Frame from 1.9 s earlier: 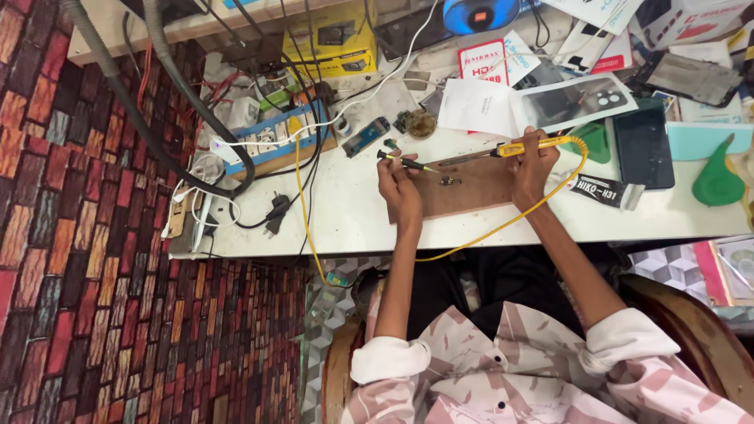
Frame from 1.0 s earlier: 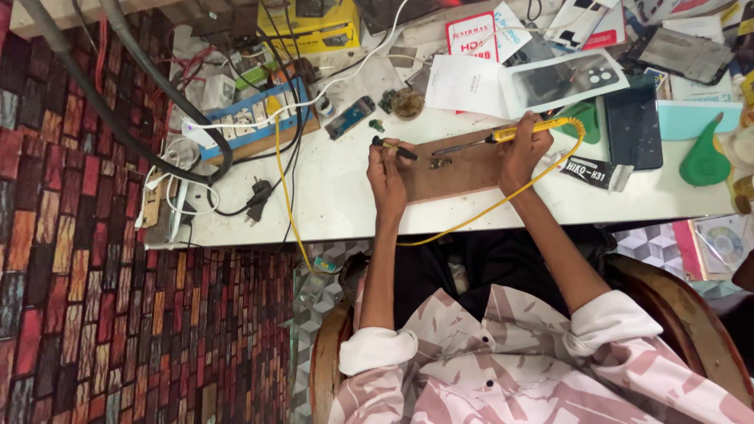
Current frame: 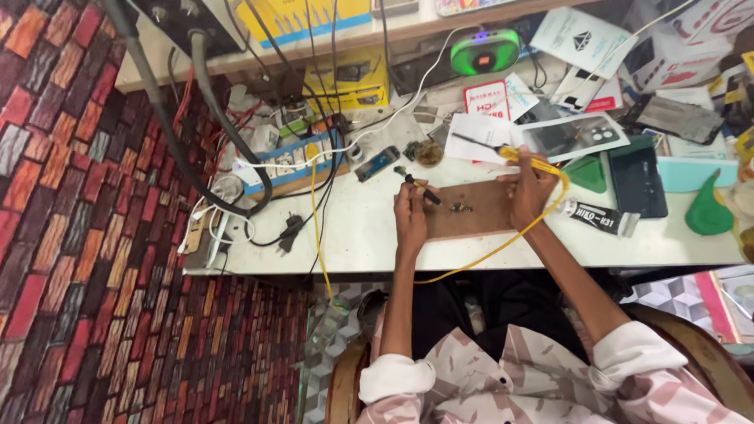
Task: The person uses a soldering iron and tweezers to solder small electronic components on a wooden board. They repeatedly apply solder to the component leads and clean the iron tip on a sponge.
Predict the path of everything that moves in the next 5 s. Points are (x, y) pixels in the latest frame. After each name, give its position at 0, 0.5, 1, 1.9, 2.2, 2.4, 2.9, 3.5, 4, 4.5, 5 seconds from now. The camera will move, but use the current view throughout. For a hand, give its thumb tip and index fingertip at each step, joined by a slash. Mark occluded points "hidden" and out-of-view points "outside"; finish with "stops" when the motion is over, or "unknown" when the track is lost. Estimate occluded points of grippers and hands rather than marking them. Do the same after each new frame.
yellow soldering iron: (510, 153) (486, 151) (487, 157) (514, 158) (519, 169) (522, 180) (522, 203) (521, 192) (525, 192) (526, 197) (520, 189)
black and green precision screwdriver: (429, 193) (434, 190) (430, 196) (418, 199) (428, 199) (429, 200) (415, 205) (410, 196) (425, 200) (428, 201) (428, 195)
brown wooden board: (467, 208) (467, 208) (467, 208) (467, 208) (449, 212) (427, 202) stops
small circuit board: (459, 207) (459, 207) (459, 207) (459, 207) (447, 211) (429, 201) stops
left hand: (418, 187)/(427, 185) (424, 184)/(432, 184) (419, 191)/(425, 189) (406, 190)/(415, 188) (414, 193)/(425, 191) (419, 192)/(429, 192) (404, 197)/(413, 197) (400, 188)/(409, 187) (416, 193)/(425, 193) (419, 193)/(428, 191) (420, 188)/(429, 185)
right hand: (522, 146)/(514, 153) (489, 146)/(487, 142) (489, 152)/(486, 151) (528, 156)/(518, 149) (534, 167)/(523, 163) (547, 171)/(524, 177) (545, 182)/(535, 206) (542, 172)/(533, 193) (556, 170)/(533, 193) (555, 173)/(533, 195) (548, 165)/(534, 193)

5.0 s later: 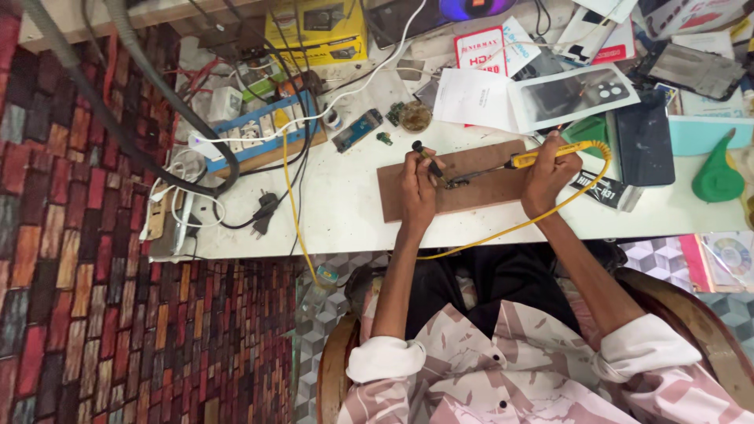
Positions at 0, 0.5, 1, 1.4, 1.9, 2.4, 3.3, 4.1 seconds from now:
yellow soldering iron: (524, 159) (495, 155) (482, 149) (493, 107) (463, 119) (455, 125) (451, 127) (461, 119)
black and green precision screwdriver: (434, 167) (430, 161) (428, 157) (424, 155) (425, 159) (424, 160) (413, 167) (403, 175)
left hand: (425, 160)/(433, 156) (421, 156)/(431, 152) (418, 153)/(426, 148) (414, 147)/(423, 142) (417, 153)/(424, 147) (415, 151)/(421, 144) (401, 163)/(409, 157) (430, 193)/(429, 178)
right hand: (554, 134)/(538, 163) (512, 126)/(514, 153) (481, 131)/(493, 147) (513, 99)/(498, 105) (468, 119)/(466, 107) (455, 127)/(455, 118) (450, 132)/(451, 119) (466, 123)/(466, 111)

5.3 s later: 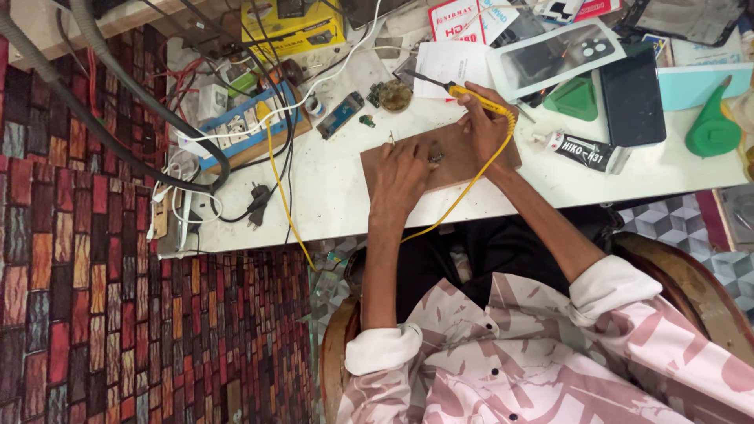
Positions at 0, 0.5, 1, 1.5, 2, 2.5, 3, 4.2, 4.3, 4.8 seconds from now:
yellow soldering iron: (461, 92) (458, 93) (458, 92) (521, 88) (527, 90) (519, 124) (527, 126) (528, 121) (528, 122) (526, 115)
black and green precision screwdriver: (394, 151) (401, 157) (392, 172) (400, 175) (393, 119) (398, 130) (420, 132) (425, 128) (426, 128) (428, 121)
small circuit board: (435, 159) (410, 140) stops
left hand: (428, 165)/(422, 146) (384, 185)/(402, 161) (399, 188)/(406, 175) (406, 187)/(406, 180) (371, 110)/(382, 111) (380, 120)/(390, 120) (408, 119)/(413, 118) (415, 121)/(419, 119) (415, 119)/(419, 116) (420, 113)/(423, 111)
right hand: (465, 96)/(466, 84) (455, 101)/(460, 84) (458, 97)/(460, 83) (524, 93)/(531, 90) (556, 75)/(538, 88) (551, 101)/(528, 119) (558, 105)/(537, 121) (556, 102)/(538, 116) (557, 102)/(540, 114) (554, 91)/(538, 108)

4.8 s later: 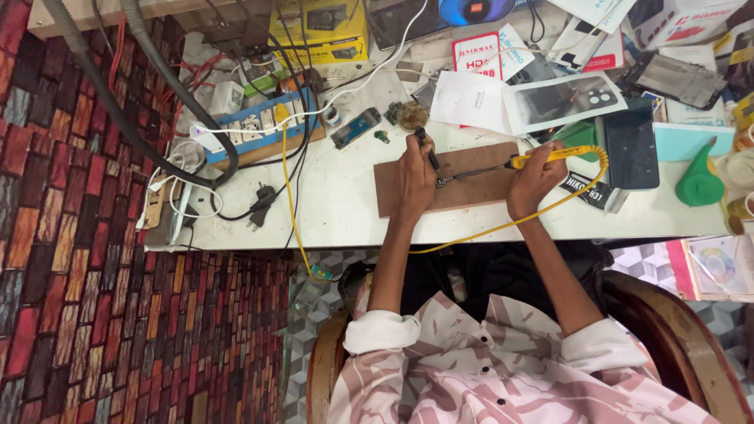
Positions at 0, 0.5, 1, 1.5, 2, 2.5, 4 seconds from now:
yellow soldering iron: (521, 160) (482, 141) (465, 128) (477, 136) (499, 142) (492, 117) (436, 138)
black and green precision screwdriver: (430, 154) (431, 150) (426, 143) (421, 141) (416, 136) (400, 162) (405, 162)
left hand: (423, 146)/(426, 145) (427, 143)/(426, 135) (422, 135)/(422, 132) (414, 133)/(416, 127) (403, 130)/(406, 125) (395, 166)/(403, 155) (402, 178)/(410, 164)
right hand: (548, 143)/(532, 155) (464, 145)/(478, 142) (446, 140)/(464, 133) (459, 141)/(473, 136) (491, 137)/(497, 138) (491, 119)/(493, 111) (439, 152)/(431, 135)

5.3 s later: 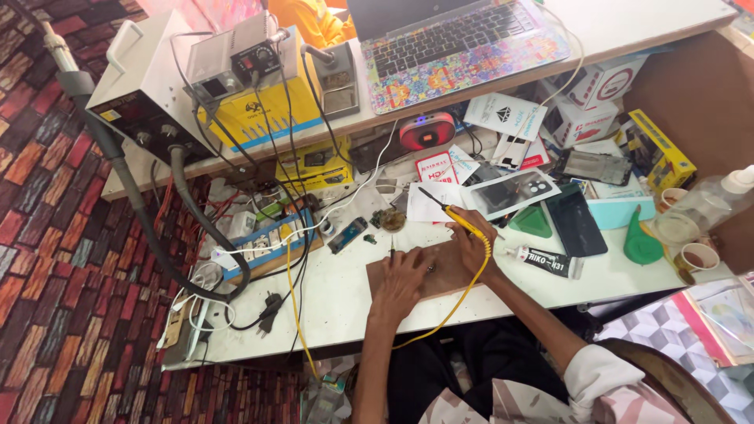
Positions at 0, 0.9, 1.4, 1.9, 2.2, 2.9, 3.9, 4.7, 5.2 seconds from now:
yellow soldering iron: (455, 214) (464, 213) (471, 208) (474, 206) (475, 205) (476, 206) (473, 209) (477, 205) (481, 210)
black and green precision screwdriver: (392, 256) (392, 256) (392, 256) (392, 256) (392, 256) (392, 256) (351, 254) (350, 254) (345, 284)
left hand: (412, 283)/(432, 256) (416, 273)/(420, 260) (424, 271)/(419, 259) (422, 272)/(421, 257) (418, 269)/(418, 256) (425, 274)/(419, 260) (388, 280)/(376, 261) (346, 273)/(347, 252) (358, 287)/(362, 288)
right hand: (451, 222)/(452, 208) (456, 219)/(459, 205) (465, 212)/(466, 200) (469, 208)/(470, 197) (470, 208)/(471, 198) (471, 209)/(473, 200) (464, 210)/(465, 203) (472, 208)/(474, 198) (478, 211)/(475, 207)

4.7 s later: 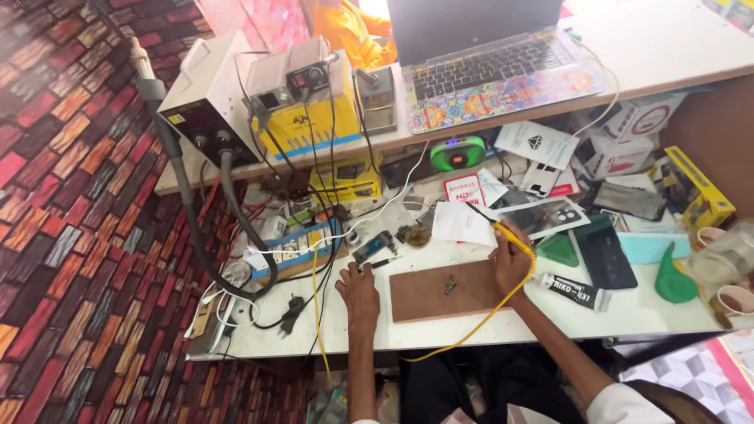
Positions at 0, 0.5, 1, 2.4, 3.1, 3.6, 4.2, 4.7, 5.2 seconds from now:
yellow soldering iron: (503, 230) (507, 235) (509, 235) (514, 233) (508, 229) (508, 235) (488, 240) (456, 256) (455, 253)
black and green precision screwdriver: (372, 266) (365, 295) (417, 288) (445, 299) (405, 269) (415, 253) (411, 272) (391, 279) (389, 276)
left hand: (366, 284)/(369, 264) (377, 300)/(381, 301) (426, 298)/(432, 290) (436, 304)/(447, 291) (411, 275)/(397, 258) (416, 261)/(418, 249) (404, 274)/(407, 277) (384, 288)/(383, 291) (381, 286)/(382, 290)
right hand: (499, 231)/(501, 222) (504, 235)/(501, 231) (506, 236)/(506, 227) (512, 233)/(513, 223) (504, 231)/(506, 219) (512, 236)/(512, 229) (494, 240)/(495, 240) (457, 260)/(461, 253) (458, 260)/(460, 253)

